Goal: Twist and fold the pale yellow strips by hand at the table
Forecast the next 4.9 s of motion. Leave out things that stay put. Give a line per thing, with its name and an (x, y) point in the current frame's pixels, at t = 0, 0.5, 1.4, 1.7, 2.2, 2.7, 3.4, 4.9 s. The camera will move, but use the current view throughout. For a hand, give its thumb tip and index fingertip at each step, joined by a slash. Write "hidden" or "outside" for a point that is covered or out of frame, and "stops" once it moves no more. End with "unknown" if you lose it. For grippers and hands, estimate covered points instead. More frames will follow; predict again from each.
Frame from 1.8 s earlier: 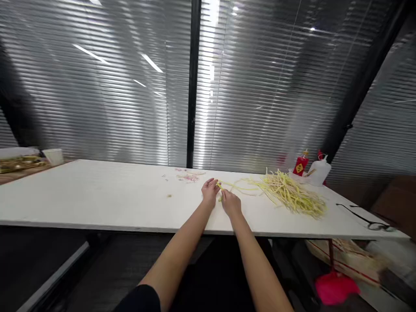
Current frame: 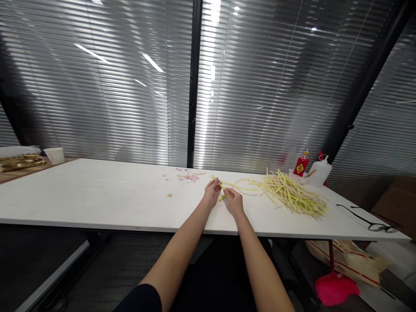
small twisted yellow strip piece: (220, 187) (220, 187) (219, 187) (219, 187) (228, 186) (229, 187) (231, 187) (223, 193)
left hand: (219, 179)/(217, 180) (219, 180)/(216, 181) (215, 179)/(213, 180) (215, 179)/(213, 180) (224, 183)/(222, 183) (228, 186)/(227, 185) stops
right hand: (225, 190)/(223, 189) (225, 190)/(222, 190) (224, 191)/(221, 193) (225, 191)/(222, 193) (234, 187)/(234, 185) (234, 186)/(234, 188) (237, 186)/(237, 187) (227, 193)/(223, 193)

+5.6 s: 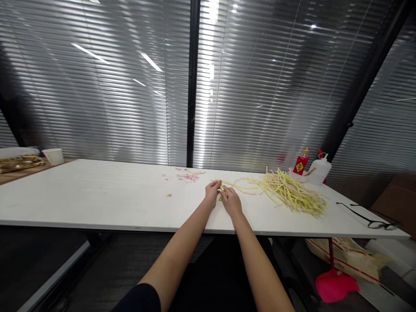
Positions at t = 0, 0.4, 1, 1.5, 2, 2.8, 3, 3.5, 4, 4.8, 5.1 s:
small twisted yellow strip piece: (222, 190) (222, 190) (222, 191) (222, 190) (222, 190) (224, 190) (223, 195) (224, 191) (223, 193) (226, 187) (232, 192)
left hand: (222, 181)/(221, 184) (222, 181)/(222, 185) (223, 182)/(221, 188) (222, 181)/(221, 186) (223, 182)/(222, 185) (225, 182)/(226, 187) (222, 181)/(223, 187) (226, 193)/(226, 188) (224, 197)/(222, 194) (222, 194)/(225, 190) (233, 195)/(229, 195)
right hand: (222, 191)/(222, 185) (224, 191)/(223, 185) (225, 191)/(223, 192) (225, 191)/(224, 195) (225, 192)/(224, 195) (222, 194)/(223, 198) (232, 189)/(229, 191) (243, 188)/(239, 188) stops

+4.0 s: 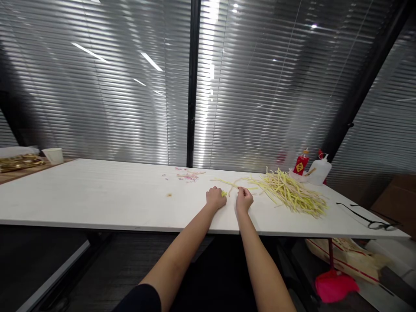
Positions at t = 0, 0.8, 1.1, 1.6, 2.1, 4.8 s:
small twisted yellow strip piece: (224, 193) (226, 187) (233, 192) (157, 188) (14, 186) (14, 186)
pale cream-yellow strip: (234, 185) (234, 185) (237, 182) (236, 184) (235, 185) (223, 183)
left hand: (224, 197)/(222, 194) (222, 194)/(225, 190) (233, 195)/(229, 195) (160, 191)/(154, 189) (108, 191)/(92, 181) (207, 177)/(211, 179)
right hand: (242, 188)/(238, 188) (242, 188)/(238, 189) (241, 188)/(237, 189) (240, 189)/(236, 190) (238, 189)/(235, 191) (233, 187)/(231, 187)

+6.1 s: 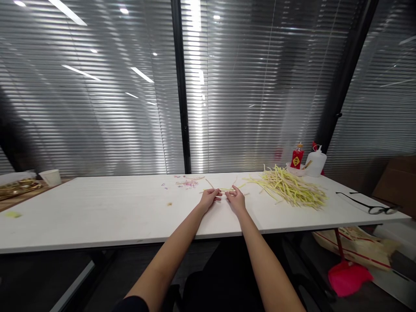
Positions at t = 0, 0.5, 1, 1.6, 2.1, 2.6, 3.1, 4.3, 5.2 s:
left hand: (221, 189)/(221, 192) (224, 191)/(223, 193) (215, 184)/(216, 185) (211, 186)/(208, 184) stops
right hand: (226, 192)/(232, 185) (230, 190)/(231, 188) (229, 192)/(227, 188) (227, 193)/(225, 188) (229, 191)/(228, 184) (229, 191)/(232, 184) (229, 192)/(225, 190) stops

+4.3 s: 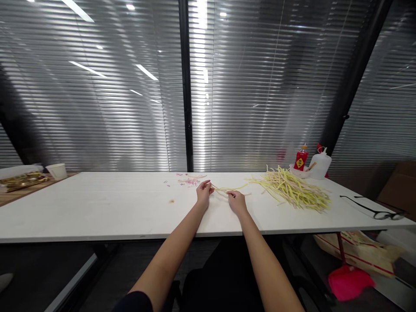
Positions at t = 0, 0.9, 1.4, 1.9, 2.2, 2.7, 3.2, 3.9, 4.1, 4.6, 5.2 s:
pale cream-yellow strip: (219, 190) (220, 189) (220, 189) (220, 190) (220, 190) (216, 190) (216, 190) (224, 188) (227, 189) (230, 191) (232, 193)
left hand: (212, 182)/(210, 181) (212, 182)/(210, 184) (213, 183)/(210, 184) (213, 183)/(211, 185) (213, 184)/(211, 185) (210, 182)/(208, 184) (208, 182)/(205, 183) (215, 184)/(211, 183) (219, 186)/(215, 186) (224, 193)/(222, 191) (225, 197)/(224, 193)
right hand: (230, 194)/(226, 193) (231, 193)/(227, 190) (232, 193)/(226, 191) (232, 193)/(227, 192) (232, 193)/(227, 191) (222, 198)/(224, 191) (223, 198)/(222, 193) (235, 186)/(235, 189) (239, 185)/(239, 190) (242, 185)/(241, 190) (247, 185)/(245, 189)

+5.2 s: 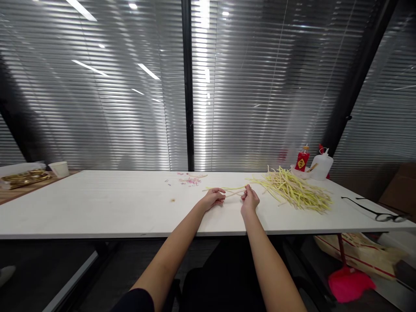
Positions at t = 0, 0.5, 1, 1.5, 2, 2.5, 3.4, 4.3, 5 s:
pale cream-yellow strip: (233, 193) (233, 194) (229, 192) (228, 191) (224, 189) (224, 190) stops
left hand: (226, 197)/(225, 193) (226, 197)/(226, 193) (226, 195)/(225, 192) (225, 193)/(223, 191) (221, 188)/(218, 188) (221, 188)/(218, 187) stops
right hand: (248, 185)/(246, 189) (250, 185)/(248, 191) (233, 187)/(235, 194) (234, 186)/(234, 189) (232, 188)/(233, 187) (230, 191)/(229, 191) (224, 198)/(227, 200) (222, 197)/(227, 198) (224, 194)/(227, 195)

